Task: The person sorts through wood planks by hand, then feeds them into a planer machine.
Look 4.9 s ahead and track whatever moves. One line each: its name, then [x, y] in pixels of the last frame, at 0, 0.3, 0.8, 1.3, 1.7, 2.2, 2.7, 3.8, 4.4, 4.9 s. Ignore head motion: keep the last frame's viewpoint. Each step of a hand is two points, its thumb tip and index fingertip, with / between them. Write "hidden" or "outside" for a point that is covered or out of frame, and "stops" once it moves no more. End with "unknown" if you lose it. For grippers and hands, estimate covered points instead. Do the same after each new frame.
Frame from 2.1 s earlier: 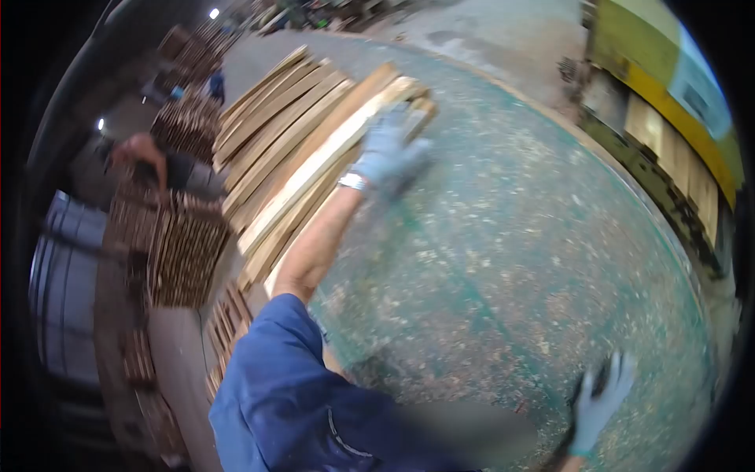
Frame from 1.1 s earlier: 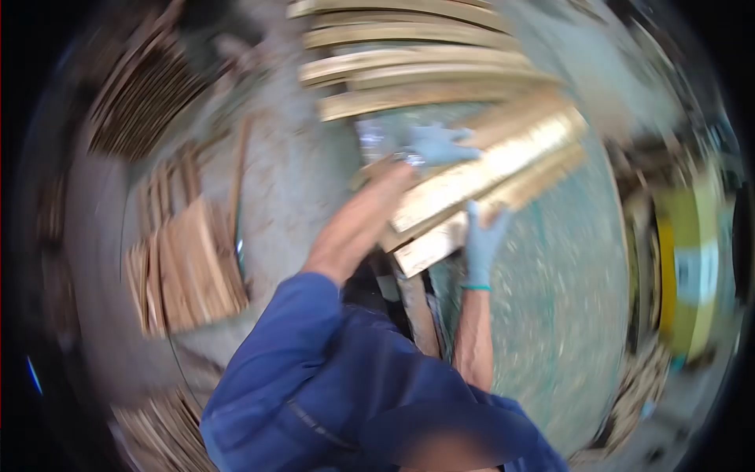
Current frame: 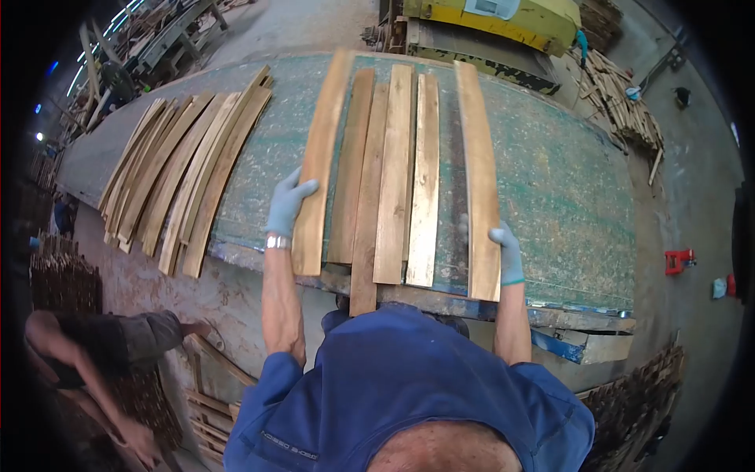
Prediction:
orange-tan wood plank: [321, 159] [315, 170] [329, 163] [330, 157] [364, 144] [406, 136] [404, 138] [403, 138] [422, 123] [432, 90]
reddish-brown wood plank: [350, 163] [350, 163] [350, 163] [350, 163] [390, 148] [433, 141] [428, 142] [430, 142] [452, 129] [458, 95]
long brown wood plank: [369, 195] [369, 195] [369, 195] [369, 195] [408, 180] [452, 178] [447, 173] [456, 155] [470, 142] [477, 107]
brown wood plank: hidden hidden hidden [402, 159] [436, 151] [476, 154] [476, 154] [480, 154] [497, 138] [498, 102]
bright pale wood plank: [425, 177] [425, 177] [425, 177] [425, 177] [459, 171] [496, 173] [496, 173] [501, 172] [518, 158] [516, 114]
tan wood plank: [479, 177] [498, 187] [451, 176] [451, 176] [481, 176] [516, 177] [516, 177] [519, 178] [531, 159] [529, 116]
pale wood plank: [395, 171] [395, 171] [398, 167] [507, 176] [499, 180] [538, 184] [538, 184] [539, 179] [553, 157] [545, 112]
left hand: [315, 183]/[315, 164] [313, 194]/[293, 181] [325, 177]/[311, 166] [334, 174]/[311, 168] [373, 156]/[355, 155] [442, 170]/[430, 149] [437, 170]/[420, 145] [416, 157]/[407, 139] [444, 247]/[436, 199] [464, 194]/[459, 152]
right hand: [491, 228]/[472, 209] [483, 222]/[515, 217] [381, 220]/[415, 185] [489, 232]/[507, 203] [494, 220]/[501, 203] [427, 294]/[450, 256] [426, 272]/[448, 238] [512, 261]/[537, 243] [488, 259]/[517, 224] [505, 206]/[523, 175]

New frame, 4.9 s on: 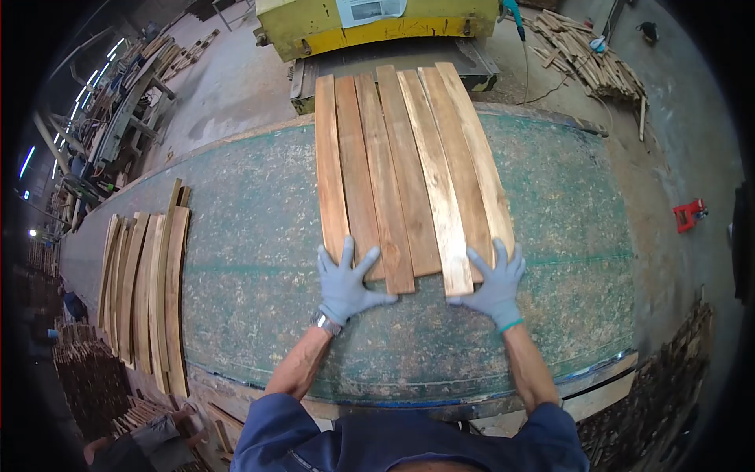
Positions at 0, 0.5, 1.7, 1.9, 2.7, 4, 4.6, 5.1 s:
orange-tan wood plank: [329, 171] [328, 91] [320, 70] [320, 70] [320, 70] hidden hidden hidden
reddish-brown wood plank: [355, 175] [349, 86] [322, 75] [322, 75] hidden hidden hidden hidden
long brown wood plank: [383, 183] [369, 92] [335, 73] [335, 73] hidden hidden hidden hidden
brown wood plank: [408, 169] [390, 86] [350, 69] [350, 69] hidden hidden hidden hidden
bright pale wood plank: [438, 181] [412, 89] [364, 70] [364, 70] hidden hidden hidden hidden
tan wood plank: [461, 171] [431, 81] [385, 66] [385, 66] hidden hidden hidden hidden
pale wood plank: [483, 159] [448, 77] [399, 60] [399, 60] hidden hidden hidden hidden
pale knotty wood plank: hidden hidden hidden hidden hidden [208, 254] [240, 268] [248, 276]
light tan wood plank: hidden hidden hidden hidden hidden [265, 283] [273, 263] [279, 274]
dark brown wood plank: hidden hidden hidden hidden hidden hidden [288, 288] [303, 295]
light tan wood plank: hidden hidden hidden hidden hidden [261, 272] [283, 261] [305, 278]
tan wood plank: hidden hidden hidden hidden hidden [306, 294] [308, 295] [334, 310]
golden-brown wood plank: hidden hidden [174, 295] [174, 295] [202, 295] [382, 252] [341, 253] [379, 273]
left hand: [392, 301]/[376, 251] [379, 152]/[361, 123] [354, 109]/[338, 86] [243, 208]/[229, 193] [146, 303]/[147, 308] [246, 286]/[222, 260] [237, 261]/[223, 248] [303, 401]/[299, 356]
right hand: [450, 299]/[469, 253] [421, 148]/[433, 113] [382, 126]/[391, 95] [351, 272]/[353, 235] [297, 298]/[295, 282] [397, 348]/[412, 322] [340, 342]/[357, 322] [342, 400]/[363, 374]

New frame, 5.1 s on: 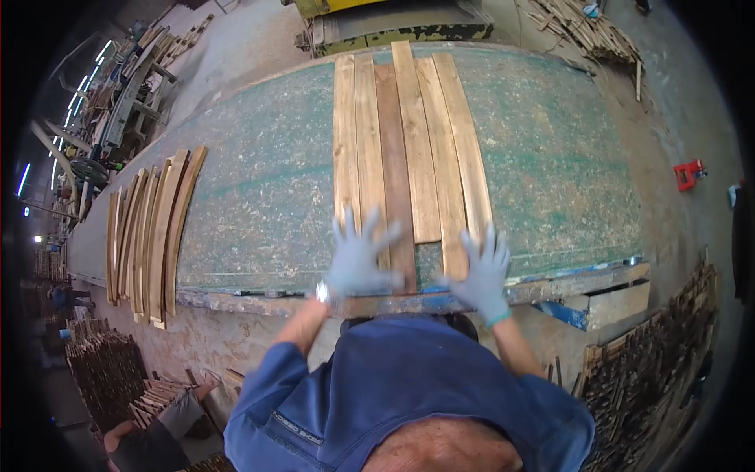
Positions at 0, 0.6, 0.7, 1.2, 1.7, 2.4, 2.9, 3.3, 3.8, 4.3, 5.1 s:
pale knotty wood plank: [346, 153] [344, 130] [345, 125] [351, 45] [345, 34] [339, 26] [331, 26] [331, 26] hidden hidden hidden
light tan wood plank: [369, 159] [367, 138] [367, 133] [369, 49] [361, 32] [358, 24] [347, 21] [347, 21] hidden hidden hidden
dark brown wood plank: [395, 175] [389, 137] [390, 132] [389, 52] [380, 33] [376, 25] [363, 18] [363, 18] hidden hidden hidden
light tan wood plank: [416, 139] [415, 126] [415, 125] [408, 47] [395, 28] [391, 22] [379, 14] [379, 14] hidden hidden hidden
tan wood plank: [444, 165] [438, 125] [439, 123] [426, 44] [411, 26] [405, 18] [394, 11] [394, 11] hidden hidden hidden
golden-brown wood plank: [467, 147] [460, 116] [460, 112] [443, 40] [424, 21] [417, 14] [408, 9] [408, 9] hidden hidden hidden
grey-tan wood plank: hidden hidden hidden hidden hidden hidden [177, 209] [181, 220] [175, 228] [217, 201] [312, 201]
left hand: [401, 282]/[399, 228] [399, 252]/[384, 205] [399, 246]/[384, 200] [400, 110]/[385, 79] [391, 59]/[372, 40] [379, 46]/[361, 28] [190, 166]/[180, 166] [145, 249]/[144, 253] [154, 240]/[155, 249] [210, 202]/[206, 212] [248, 219]/[236, 211]
right hand: [441, 275]/[466, 233] [436, 238]/[452, 196] [431, 238]/[446, 194] [430, 109]/[438, 77] [413, 55]/[419, 34] [405, 40]/[410, 24] [357, 148]/[358, 125] [370, 139]/[365, 121] [208, 226]/[204, 212] [220, 250]/[229, 212] [248, 275]/[262, 238]

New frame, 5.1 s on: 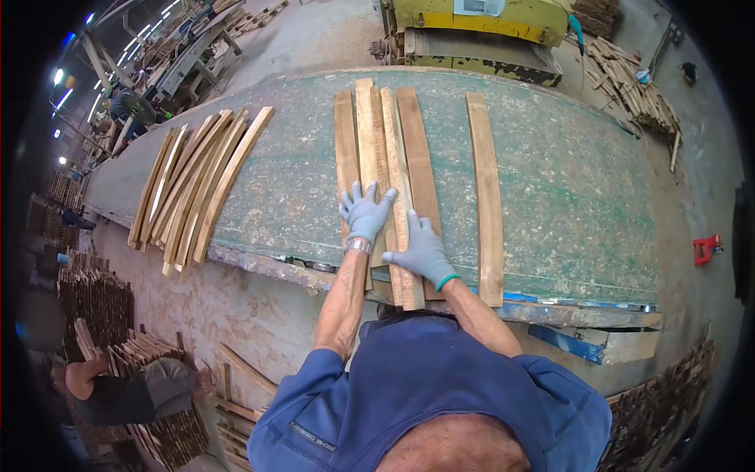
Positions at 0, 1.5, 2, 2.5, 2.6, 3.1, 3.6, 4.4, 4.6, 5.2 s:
cream and orange wood plank: hidden [405, 169] [409, 158] [404, 149] [400, 148] [397, 156] [408, 142] [402, 74] stops
brown wood plank: hidden [429, 178] [430, 174] [430, 172] [430, 172] [430, 172] [430, 163] [420, 86] stops
pale knotty wood plank: [368, 159] [450, 164] [453, 162] [453, 162] [453, 162] [453, 162] [453, 157] [440, 78] stops
dark brown wood plank: [420, 177] [472, 194] [476, 190] [479, 170] [479, 170] [479, 170] [477, 163] [461, 108] stops
grey-tan wood plank: [488, 195] [495, 202] [497, 195] [500, 178] [499, 176] [499, 176] [500, 167] [479, 99] [478, 100] [485, 101]
pale streaked wood plank: [399, 189] [514, 194] [518, 186] [520, 164] [520, 165] [520, 165] [521, 159] [496, 90] stops
left hand: [394, 193]/[371, 182] [407, 163]/[392, 150] [427, 285]/[426, 241] [402, 232]/[382, 200] [396, 228]/[370, 193] [389, 242]/[366, 205] [431, 287]/[431, 250] [430, 159]/[426, 126] [434, 154]/[429, 125] [436, 149]/[433, 122]
right hand: [389, 251]/[412, 217] [511, 232]/[524, 217] [463, 300]/[493, 263] [472, 272]/[494, 239] [473, 272]/[495, 238] [477, 276]/[498, 238] [477, 278]/[490, 252] [453, 196]/[476, 155] [446, 177]/[464, 147] [460, 165]/[484, 148]

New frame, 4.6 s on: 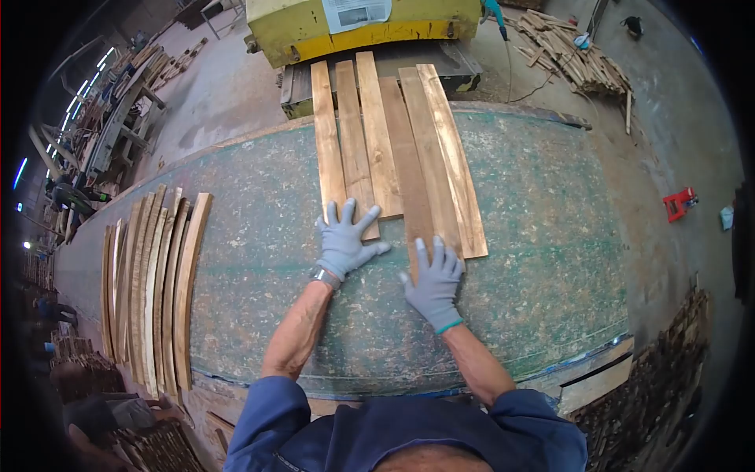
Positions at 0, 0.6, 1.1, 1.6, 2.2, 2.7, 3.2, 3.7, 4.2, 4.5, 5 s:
cream and orange wood plank: [327, 142] [321, 142] [320, 143] [320, 143] [318, 136] [305, 114] [302, 97] [293, 86] [290, 84] stops
brown wood plank: [355, 150] [354, 150] [353, 150] [353, 146] [349, 149] [330, 121] [323, 101] [311, 88] [308, 81] [302, 76] [302, 76]
pale knotty wood plank: [377, 133] [372, 136] [363, 127] [359, 118] [359, 124] [348, 107] [341, 98] [330, 86] [326, 77] [319, 70] [319, 70]
dark brown wood plank: [407, 177] [409, 169] [393, 124] [400, 133] [384, 123] [371, 105] [362, 94] [349, 84] [343, 76] [335, 67] [335, 67]
grey-tan wood plank: [433, 165] [442, 167] [442, 167] [434, 153] [412, 126] [399, 106] [382, 92] [367, 80] [360, 71] [350, 64] [350, 64]
pale streaked wood plank: [455, 157] [455, 157] [455, 157] [450, 140] [425, 113] [410, 94] [392, 80] [378, 70] [370, 66] [358, 61] [358, 61]
left hand: [386, 249]/[374, 209] [388, 243]/[378, 205] [385, 243]/[377, 206] [410, 194]/[400, 163] [374, 245]/[362, 201] [348, 189]/[335, 152] [346, 150]/[332, 121] [327, 121]/[316, 101] [322, 110]/[312, 92] [283, 114]/[277, 97] [120, 262]/[116, 261]
right hand: [406, 276]/[423, 238] [420, 257]/[447, 230] [408, 193]/[419, 172] [444, 243]/[466, 213] [423, 200]/[439, 174] [405, 167]/[424, 138] [376, 140]/[388, 114] [354, 116]/[366, 92] [346, 97]/[350, 80] [321, 120]/[327, 97] [303, 259]/[307, 232]

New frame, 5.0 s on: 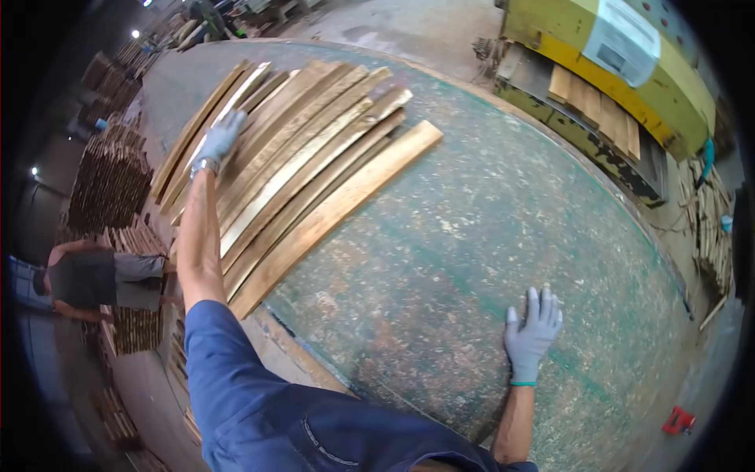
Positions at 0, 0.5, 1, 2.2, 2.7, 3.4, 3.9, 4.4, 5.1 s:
brown wood plank: hidden hidden [410, 442] [534, 444] [534, 444] [542, 400] [532, 416] [537, 384] [581, 292]
pale-edged wood plank: hidden hidden [394, 365] [525, 369] [527, 372] [515, 360] [512, 366] [505, 335] [541, 261]
light tan wood plank: hidden hidden hidden [494, 335] [494, 335] [494, 335] [494, 335] [494, 298] [521, 238]
long tan wood plank: hidden hidden hidden [455, 354] [432, 320] [433, 325] [433, 325] [460, 300] [490, 241]
rough brown wood plank: hidden hidden [307, 278] [420, 296] [396, 279] [395, 286] [443, 309] [439, 268] [470, 210]
golden wood plank: hidden hidden hidden [328, 248] [328, 248] [328, 248] [351, 219] [408, 258] [449, 191]
left hand: [243, 118]/[236, 112] [293, 200]/[273, 175] [445, 356]/[443, 300] [441, 327]/[410, 274] [437, 344]/[439, 303] [386, 323]/[375, 292] [339, 248]/[323, 213] [431, 233]/[412, 196] [417, 353]/[440, 310]
right hand: [511, 311]/[534, 290] [320, 310]/[346, 272] [402, 370]/[466, 358] [467, 415]/[510, 402] [501, 412]/[528, 400] [515, 402]/[539, 394] [503, 405]/[539, 399] [487, 362]/[525, 352] [456, 355]/[503, 336]

